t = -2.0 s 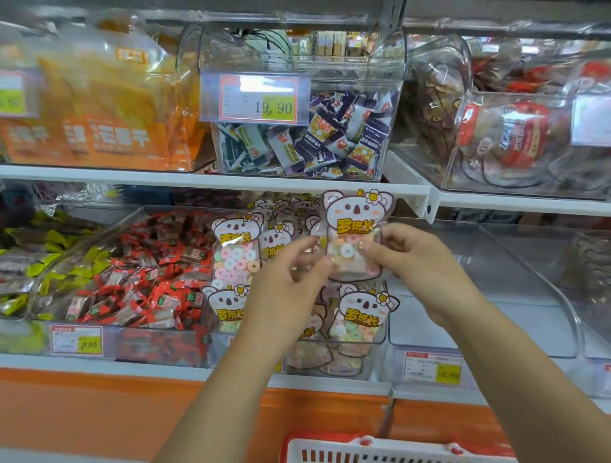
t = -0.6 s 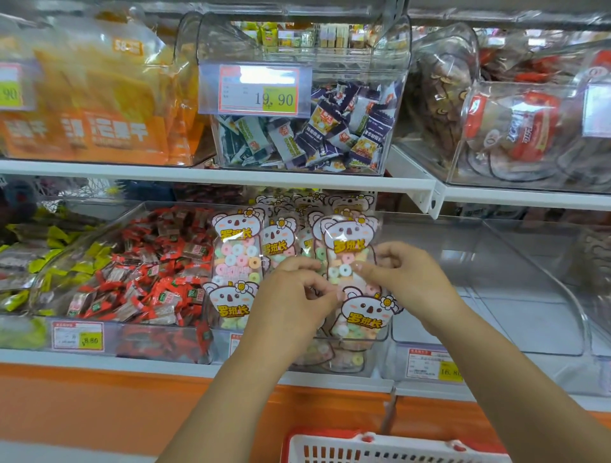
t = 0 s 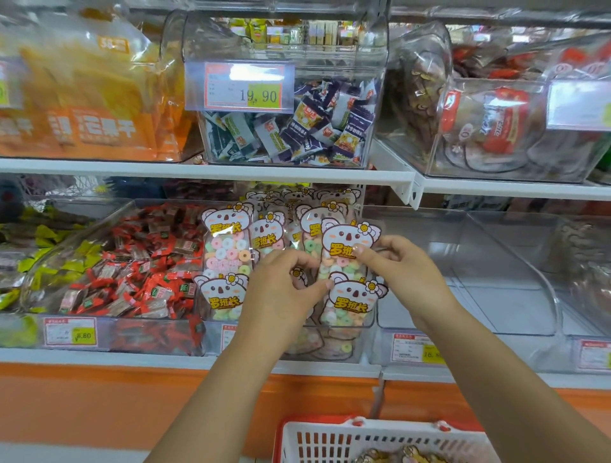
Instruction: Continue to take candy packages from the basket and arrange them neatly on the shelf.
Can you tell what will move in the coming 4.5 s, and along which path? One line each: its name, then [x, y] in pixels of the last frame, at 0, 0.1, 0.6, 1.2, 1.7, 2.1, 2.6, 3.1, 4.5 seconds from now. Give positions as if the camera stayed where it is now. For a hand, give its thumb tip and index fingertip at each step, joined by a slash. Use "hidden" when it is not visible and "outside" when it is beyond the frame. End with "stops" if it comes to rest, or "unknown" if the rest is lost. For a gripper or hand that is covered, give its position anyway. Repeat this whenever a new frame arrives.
white koala ring candy package: [347, 254] [352, 257] [360, 256] stops
white koala ring candy package: hidden hidden hidden hidden outside outside outside outside [273, 237]
left hand: [331, 278]/[321, 266] [331, 279]/[323, 264] [421, 407]/[425, 392] outside outside outside outside outside [263, 264]/[259, 242]
right hand: [355, 247]/[363, 244] [362, 248]/[369, 243] [482, 381]/[472, 390] outside outside outside outside outside [285, 243]/[310, 191]

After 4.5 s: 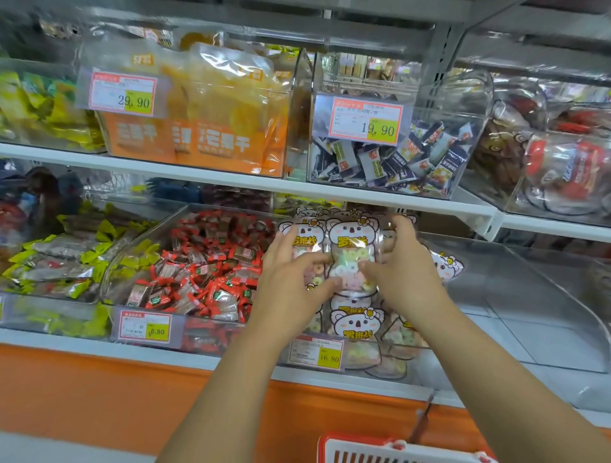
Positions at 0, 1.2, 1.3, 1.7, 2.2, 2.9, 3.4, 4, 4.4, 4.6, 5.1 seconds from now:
white koala ring candy package: [437, 269] [437, 269] [437, 269] [437, 269] [425, 281] [409, 272] [418, 281] [418, 275] stops
left hand: [340, 278]/[333, 257] [348, 276]/[327, 252] [344, 270]/[324, 245] [333, 263]/[336, 245] [345, 271]/[336, 235] [355, 281]/[347, 232] [383, 295]/[369, 240] [460, 460]/[460, 439] outside outside outside
right hand: [361, 261]/[386, 214] [387, 253]/[370, 229] [384, 265]/[368, 235] [369, 317]/[362, 271] [426, 284]/[467, 262] [415, 254]/[428, 249] [441, 255]/[455, 246] [501, 428]/[493, 436] outside outside outside

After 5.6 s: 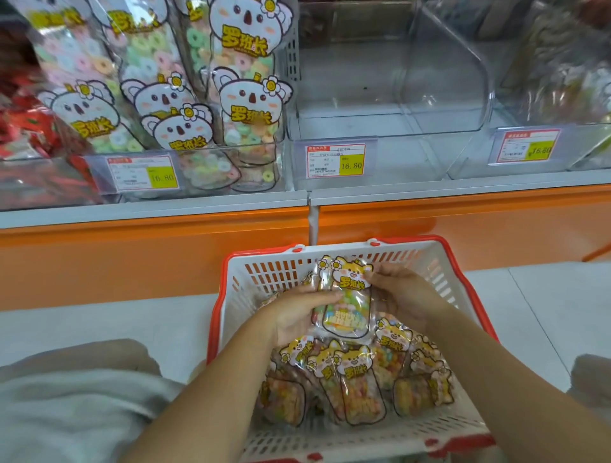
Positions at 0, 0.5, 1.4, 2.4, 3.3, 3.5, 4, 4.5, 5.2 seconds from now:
bunch of yellow fox candy packages: [346, 298] [308, 294] [348, 293] [419, 89] [313, 78] [313, 78] stops
left hand: [347, 298]/[346, 298] [309, 289]/[306, 290] [352, 291]/[328, 268] [376, 86]/[366, 79] [305, 54]/[303, 15] [302, 58]/[302, 18] [301, 61]/[301, 18] [300, 57]/[299, 15] [338, 278]/[343, 259]
right hand: [362, 275]/[361, 279] [351, 292]/[363, 298] [362, 272]/[358, 274] [423, 91]/[398, 92] [306, 87]/[325, 79] [316, 86]/[329, 68] [310, 86]/[337, 68] [316, 70]/[342, 61] [386, 277]/[384, 272]

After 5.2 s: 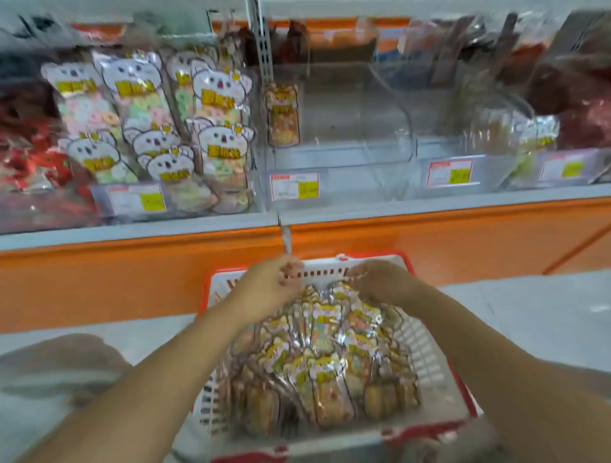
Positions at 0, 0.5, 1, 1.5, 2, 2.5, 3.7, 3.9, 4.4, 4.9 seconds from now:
bunch of yellow fox candy packages: [325, 327] [325, 327] [330, 326] [303, 316] [313, 313] [295, 320] [308, 312] [311, 302] [331, 226] [332, 101]
left hand: [302, 285]/[306, 269] [315, 344]/[315, 332] [322, 330]/[320, 325] [298, 322]/[290, 304] [304, 304]/[304, 306] [303, 318]/[287, 303] [310, 295]/[302, 296] [311, 281]/[301, 278] [320, 206]/[328, 214] [260, 144]/[244, 117]
right hand: [347, 285]/[346, 282] [355, 355]/[364, 325] [368, 297]/[363, 313] [350, 323]/[360, 316] [331, 306]/[336, 300] [349, 342]/[375, 319] [312, 295]/[330, 286] [307, 301]/[323, 280] [322, 245]/[325, 218] [324, 117]/[330, 107]

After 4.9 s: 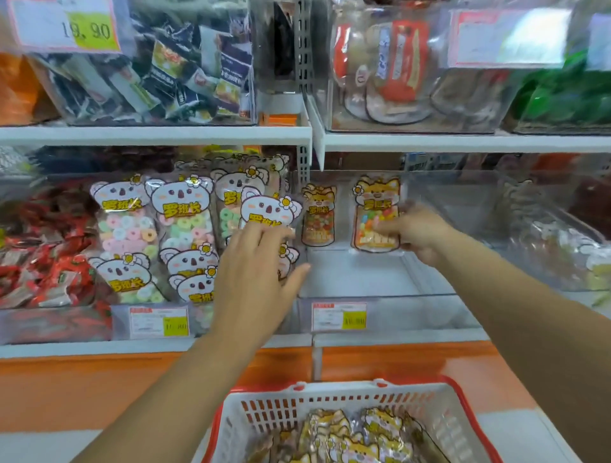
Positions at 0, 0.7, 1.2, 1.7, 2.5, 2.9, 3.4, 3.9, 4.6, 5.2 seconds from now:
bunch of yellow fox candy packages: [376, 214] [355, 218] stops
bunch of yellow fox candy packages: hidden hidden hidden hidden hidden outside outside outside [315, 458] [290, 456]
left hand: [303, 267]/[289, 237] [301, 263]/[285, 237] [300, 262]/[285, 237] [299, 265]/[284, 236] [301, 267]/[286, 235] [344, 342]/[336, 318] outside [340, 452]/[329, 458] [313, 442]/[313, 435] [287, 441]/[290, 443]
right hand: [367, 229]/[372, 216] [348, 229]/[369, 213] [346, 248]/[376, 225] [342, 237]/[378, 217] [360, 226]/[381, 211] [416, 305]/[411, 309] outside [347, 459]/outside [395, 456]/[407, 450] [351, 454]/[360, 432]

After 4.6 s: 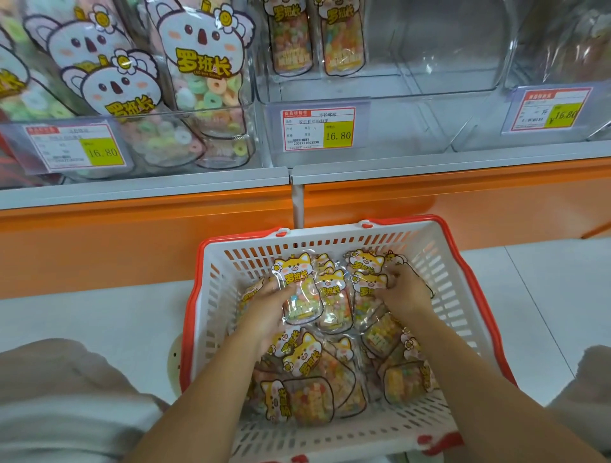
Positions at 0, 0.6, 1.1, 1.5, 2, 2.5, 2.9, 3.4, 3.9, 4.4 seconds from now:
bunch of yellow fox candy packages: [299, 288] [274, 289] [279, 290] [329, 287] [336, 294] [400, 188] outside [375, 5] [386, 2] [385, 6]
left hand: [299, 280]/[299, 275] [274, 281]/[277, 282] [279, 281]/[282, 281] [302, 258]/[313, 264] [340, 277]/[306, 251] [389, 170]/[357, 126] [259, 68]/outside [258, 77]/outside [261, 79]/outside [261, 87]/outside
right hand: [376, 286]/[387, 281] [335, 287]/[344, 271] [330, 301]/[338, 301] [349, 271]/[355, 275] [348, 273]/[343, 271] [397, 190]/[386, 177] outside [390, 18]/outside [402, 17]/outside [386, 49]/[394, 25]

